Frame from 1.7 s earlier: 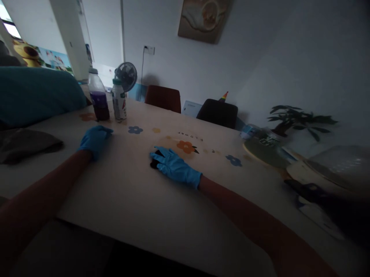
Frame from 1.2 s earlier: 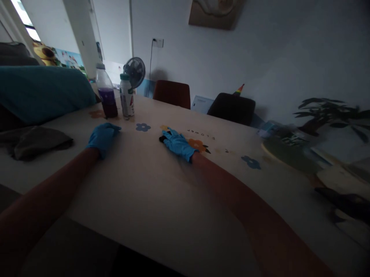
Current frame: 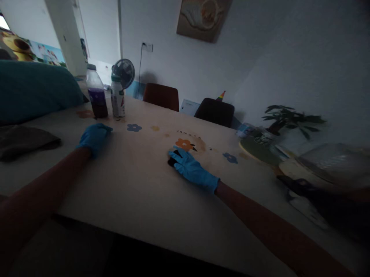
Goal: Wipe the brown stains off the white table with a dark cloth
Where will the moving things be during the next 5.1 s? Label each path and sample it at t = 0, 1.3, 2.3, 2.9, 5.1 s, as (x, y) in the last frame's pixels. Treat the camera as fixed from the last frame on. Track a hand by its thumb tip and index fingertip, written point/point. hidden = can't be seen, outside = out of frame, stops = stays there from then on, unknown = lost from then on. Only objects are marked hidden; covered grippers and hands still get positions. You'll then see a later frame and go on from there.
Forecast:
small black wiping cloth: (173, 159) (197, 136) (171, 169) (142, 135) (158, 169)
right hand: (173, 165)/(167, 153) (197, 136)/(196, 132) (169, 178)/(161, 163) (139, 137)/(140, 130) (156, 179)/(148, 164)

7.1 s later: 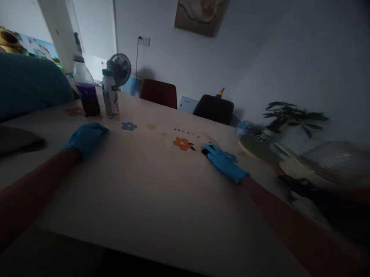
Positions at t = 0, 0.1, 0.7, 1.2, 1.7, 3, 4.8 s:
small black wiping cloth: (206, 151) (207, 156) (172, 162) (184, 134) hidden (134, 168) (223, 160)
right hand: (207, 154)/(202, 145) (207, 159)/(203, 149) (170, 169)/(165, 155) (182, 135)/(182, 130) unknown

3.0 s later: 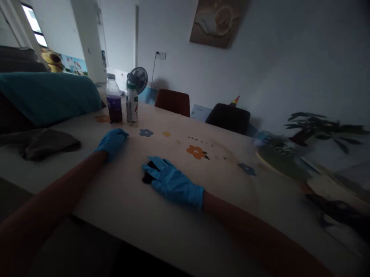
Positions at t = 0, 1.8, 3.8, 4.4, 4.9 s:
small black wiping cloth: (150, 172) (240, 172) (238, 179) (214, 150) (195, 143)
left hand: (122, 137)/(126, 136) (243, 176)/(239, 174) (251, 186)/(245, 180) (226, 146)/(220, 144) unknown
right hand: (148, 186)/(140, 166) (322, 196)/(292, 192) (303, 197)/(280, 191) unknown

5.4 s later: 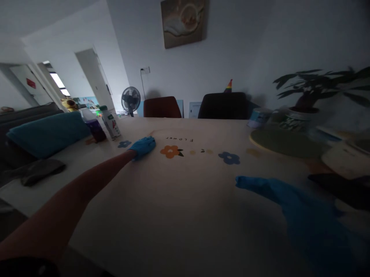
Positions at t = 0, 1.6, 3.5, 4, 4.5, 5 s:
small black wiping cloth: (153, 141) hidden hidden hidden (201, 152) (203, 172)
left hand: (153, 143)/(154, 140) (230, 163)/(234, 157) (155, 130)/(152, 130) (190, 135)/(188, 132) (205, 158)/(211, 155) (208, 184)/(213, 175)

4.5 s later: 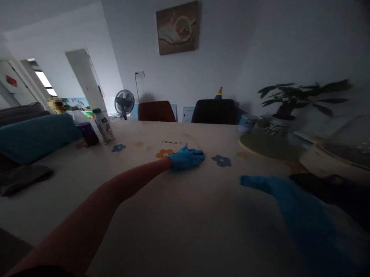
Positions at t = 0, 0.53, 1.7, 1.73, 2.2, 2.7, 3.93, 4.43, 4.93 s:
small black wiping cloth: (195, 156) (198, 175) hidden hidden hidden (199, 173) hidden (177, 172) hidden
left hand: (200, 162)/(205, 158) (203, 187)/(207, 178) (134, 167)/(129, 160) (134, 167)/(129, 160) (171, 175)/(167, 166) (224, 188)/(220, 180) unknown
right hand: (267, 180)/(246, 179) (255, 174)/(250, 180) (281, 195)/(280, 187) (280, 195)/(277, 185) (281, 196)/(275, 185) (278, 195)/(268, 183) (274, 194)/(266, 180) stops

